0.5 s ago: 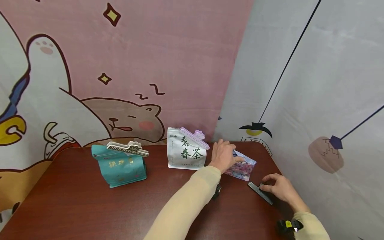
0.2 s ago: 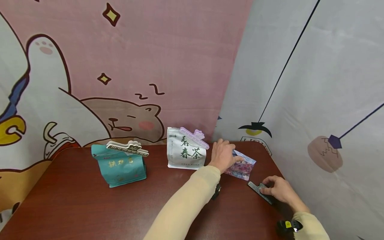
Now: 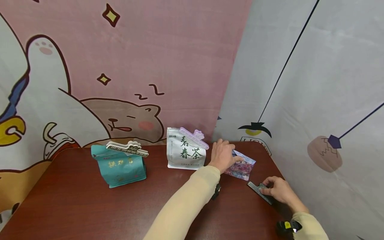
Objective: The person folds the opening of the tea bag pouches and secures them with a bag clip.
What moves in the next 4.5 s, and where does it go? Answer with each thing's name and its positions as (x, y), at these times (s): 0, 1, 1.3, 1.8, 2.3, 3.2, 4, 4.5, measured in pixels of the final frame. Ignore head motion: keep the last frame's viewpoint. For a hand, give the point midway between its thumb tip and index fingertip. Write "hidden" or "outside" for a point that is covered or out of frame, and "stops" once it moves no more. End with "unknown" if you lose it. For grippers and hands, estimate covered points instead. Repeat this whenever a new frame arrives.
black bag clip: (261, 192) (266, 185) (268, 178) (271, 171) (266, 165) (260, 161) (259, 159) (256, 159)
right hand: (267, 189) (273, 182) (277, 175) (279, 168) (275, 163) (270, 159) (268, 156) (264, 156)

